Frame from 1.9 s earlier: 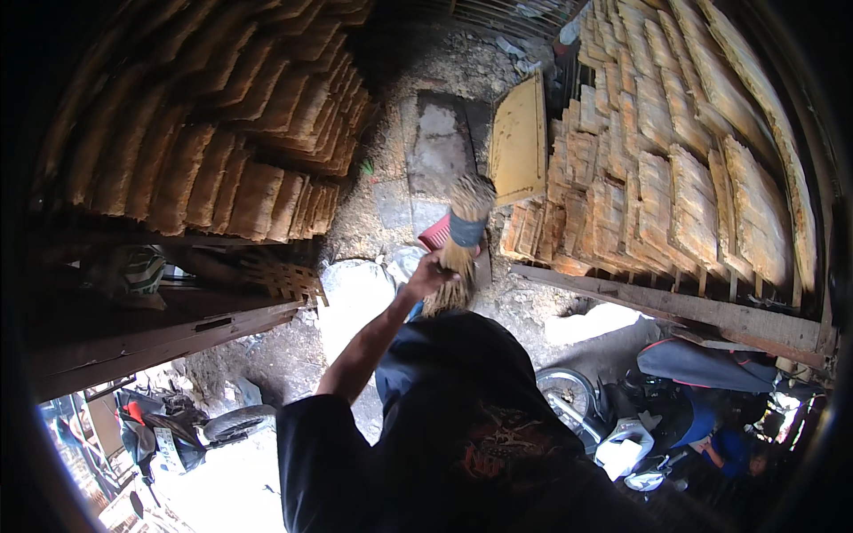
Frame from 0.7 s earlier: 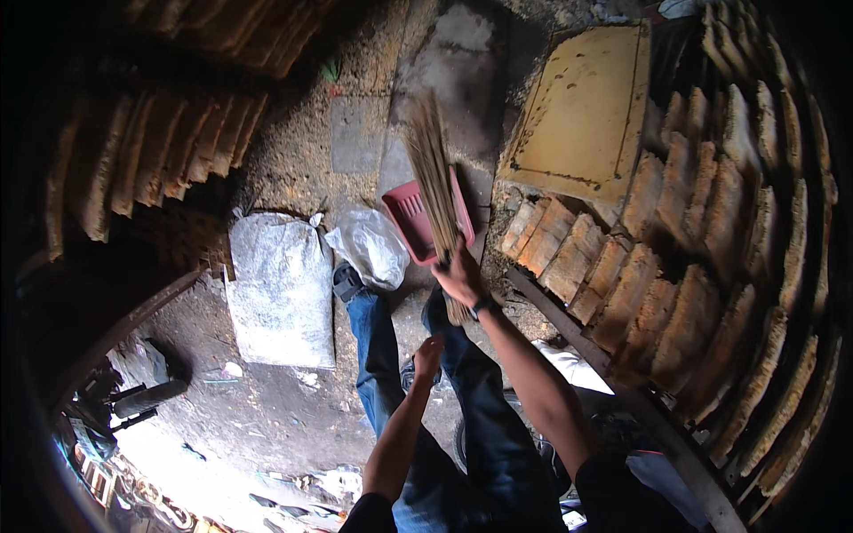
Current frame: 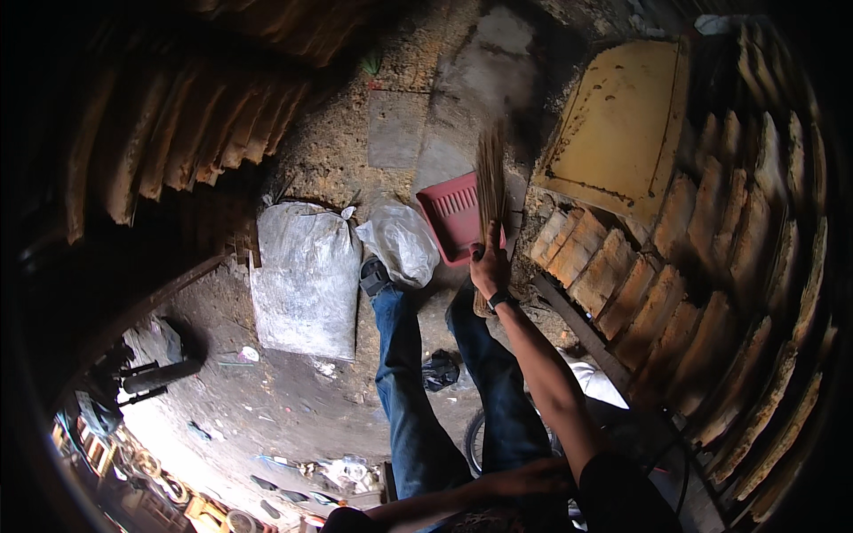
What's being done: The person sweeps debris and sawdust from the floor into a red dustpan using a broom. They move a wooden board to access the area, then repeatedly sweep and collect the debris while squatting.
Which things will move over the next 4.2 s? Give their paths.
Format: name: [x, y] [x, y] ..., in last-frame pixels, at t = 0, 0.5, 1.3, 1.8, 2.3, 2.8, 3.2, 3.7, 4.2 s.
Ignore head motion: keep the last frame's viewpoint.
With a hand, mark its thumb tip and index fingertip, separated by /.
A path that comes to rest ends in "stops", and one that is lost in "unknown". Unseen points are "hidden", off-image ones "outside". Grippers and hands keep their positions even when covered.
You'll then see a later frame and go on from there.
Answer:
stick hand broom: [490, 217] [484, 215] [532, 232] [523, 189] [527, 213] [544, 209] [518, 225] [532, 214] [481, 268]
red plastic dustpan: [457, 217] [457, 217] [457, 213] [447, 225] [433, 215] [442, 222] [452, 220] [444, 212] [438, 222]
left hand: [563, 486]/[577, 457] [507, 470]/[527, 453] [462, 245]/[442, 264] [407, 248]/[403, 249] [391, 240]/[394, 236] [401, 256]/[400, 259] [404, 262]/[398, 261] [397, 258]/[392, 256] [409, 240]/[412, 238]
right hand: [472, 251]/[496, 221] [471, 245]/[495, 218] [529, 295]/[551, 266] [523, 247]/[539, 222] [529, 257]/[538, 225] [538, 253]/[553, 222] [517, 262]/[526, 228] [535, 262]/[547, 224] [496, 312]/[502, 272]

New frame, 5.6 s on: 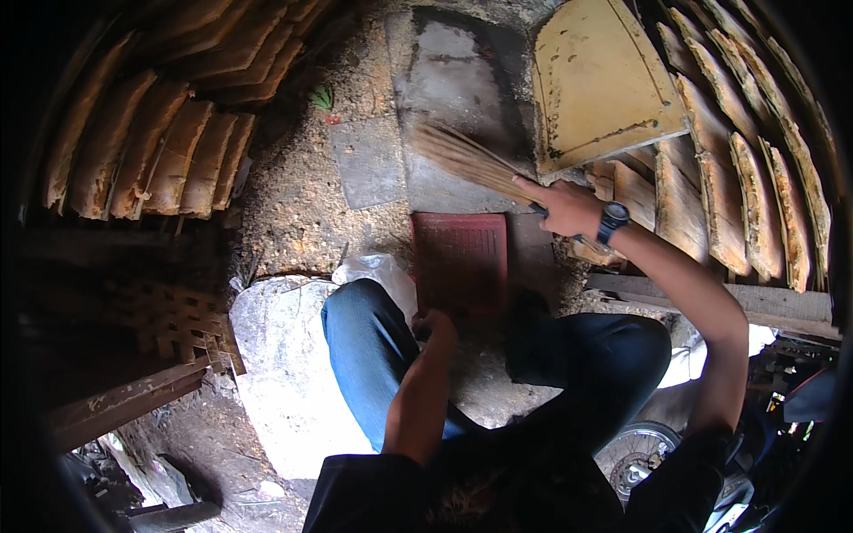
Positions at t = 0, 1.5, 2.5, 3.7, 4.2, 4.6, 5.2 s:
stick hand broom: [490, 173] [552, 238] [543, 188] [525, 175] [594, 156] [513, 149] [431, 115]
red plastic dustpan: [460, 263] [452, 265] [457, 237] [475, 218] [468, 172] [461, 185] [461, 185]
left hand: [423, 311]/[422, 310] [427, 318]/[422, 319] [439, 290]/[433, 288] [449, 271]/[447, 271] [453, 222]/[444, 217] [484, 259]/[489, 258] [491, 265]/[497, 258]
right hand: [550, 225]/[523, 177] [618, 304]/[586, 230] [639, 280]/[600, 199] [573, 259]/[564, 189] [611, 248]/[628, 183] [524, 195]/[530, 148] [464, 142]/[457, 124]

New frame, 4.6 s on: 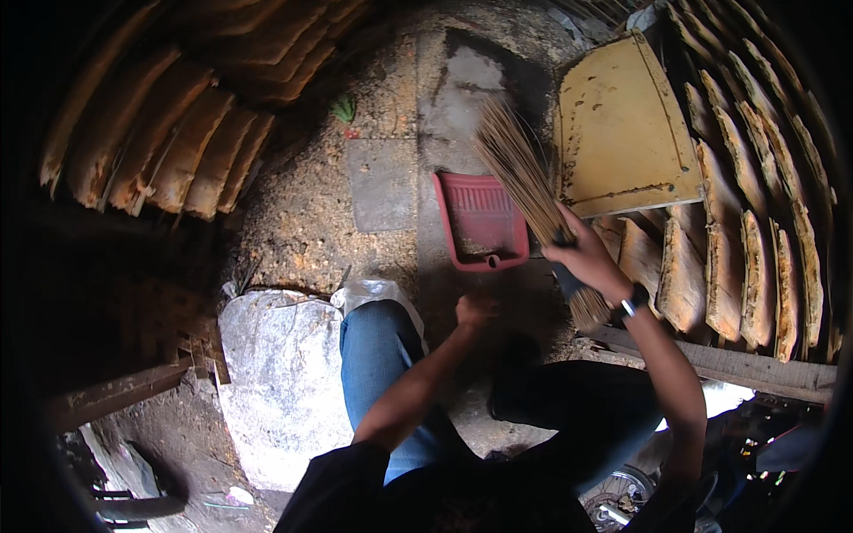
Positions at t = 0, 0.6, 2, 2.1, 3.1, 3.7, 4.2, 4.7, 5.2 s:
stick hand broom: [536, 200] [453, 148] [500, 151] [517, 152] [542, 163] [466, 197] [490, 138] [526, 219] [541, 154]
left hand: [481, 297]/[486, 296] [491, 309]/[497, 301] [478, 286]/[479, 278] [475, 284]/[475, 276] [434, 296]/[431, 288] [517, 324]/[514, 326] [524, 337]/[521, 339] [520, 329]/[518, 330] [498, 326]/[497, 320]
right hand: [541, 249]/[551, 200] [483, 182]/[477, 161] [523, 220]/[521, 176] [536, 219]/[538, 173] [561, 232]/[564, 187] [486, 241]/[481, 200] [508, 182]/[509, 142] [582, 272]/[569, 226] [566, 200]/[568, 172]

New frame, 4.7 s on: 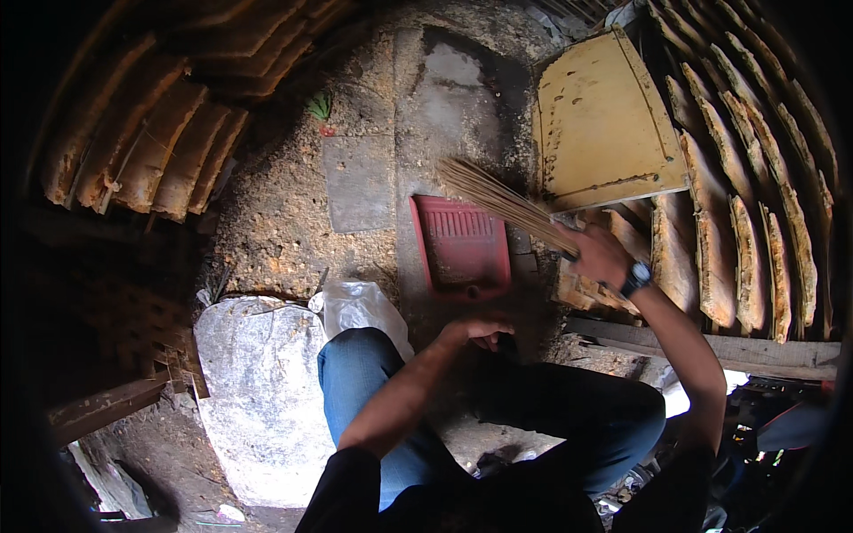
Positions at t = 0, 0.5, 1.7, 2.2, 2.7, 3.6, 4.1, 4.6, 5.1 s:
stick hand broom: [517, 213] [530, 149] [516, 196] [548, 172] [533, 242] [506, 205] [578, 186] [552, 191] [565, 282]
red plastic dustpan: [462, 247] [462, 247] [463, 259] [457, 256] [460, 272] [457, 268] [447, 267] [450, 270] [467, 263]
left hand: [512, 328]/[510, 329] [489, 325]/[487, 320] [482, 313]/[478, 301] [485, 315]/[478, 316] [481, 309]/[474, 301] [452, 308]/[454, 307] [449, 312]/[442, 318] [439, 313]/[425, 309] [445, 310]/[433, 314]
right hand: [575, 267]/[561, 220] [556, 195]/[557, 167] [595, 231]/[563, 197] [629, 215]/[601, 174] [614, 273]/[579, 239] [576, 242]/[545, 208] [647, 246]/[628, 199] [591, 235]/[585, 200] [665, 309]/[630, 269]

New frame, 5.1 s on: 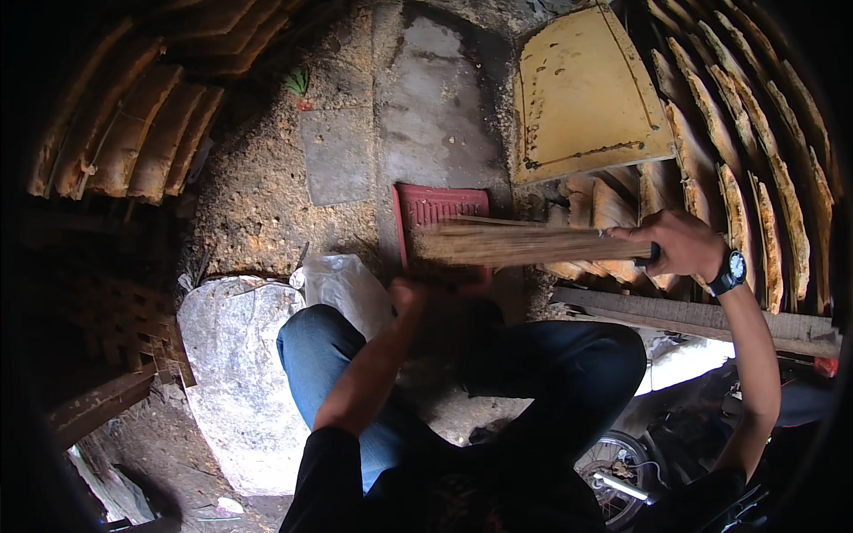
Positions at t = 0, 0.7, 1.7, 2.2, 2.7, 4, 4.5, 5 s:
stick hand broom: [546, 245] [509, 233] [336, 210] [328, 217] [368, 215] [361, 181] [362, 183] [406, 157]
red plastic dustpan: [444, 229] [443, 256] [445, 252] [442, 219] [426, 239] [443, 238] [433, 240] [447, 237]
left hand: [426, 282]/[414, 287] [425, 298]/[427, 303] [441, 264]/[432, 277] [437, 257]/[429, 271] [430, 262]/[416, 273] [440, 255]/[431, 270] [429, 265]/[419, 272] [440, 258]/[427, 267]
right hand: [651, 272]/[613, 231] [613, 266]/[576, 226] [437, 234]/[387, 204] [428, 266]/[384, 221] [455, 265]/[417, 224] [445, 245]/[408, 194] [440, 229]/[406, 188] [475, 217]/[448, 168]

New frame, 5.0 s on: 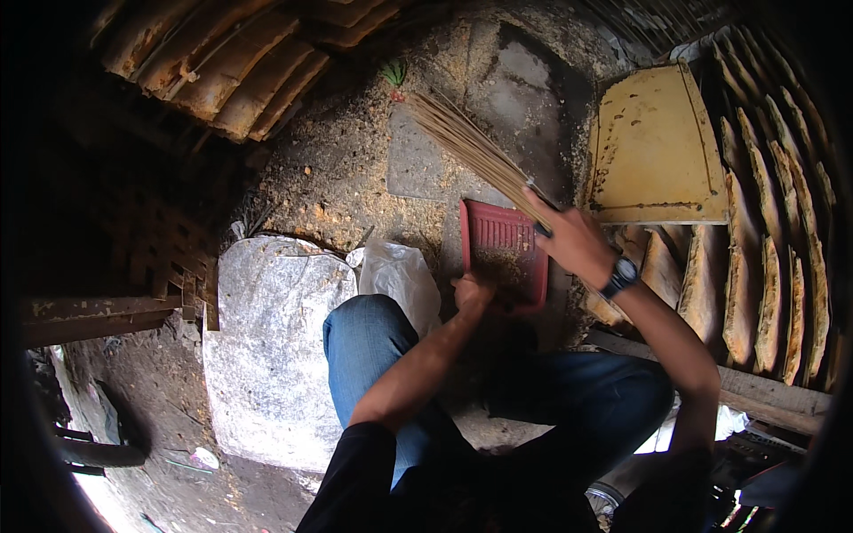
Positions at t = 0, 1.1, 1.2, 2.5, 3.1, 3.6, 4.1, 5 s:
stick hand broom: [493, 167] [527, 216] [545, 216] [600, 217] [557, 138] [554, 133] [524, 174] [526, 156]
left hand: [491, 274]/[475, 280] [490, 280]/[473, 283] [487, 281]/[472, 284] [493, 281]/[472, 277] [416, 258]/[411, 258] [423, 249]/[424, 245] [434, 247]/[437, 243] [404, 253]/[401, 251]
right hand: [544, 238]/[530, 186] [576, 285]/[563, 237] [590, 289]/[579, 241] [611, 265]/[624, 229] [544, 154]/[563, 144] [543, 160]/[573, 145] [545, 225]/[550, 186] [555, 204]/[558, 169]

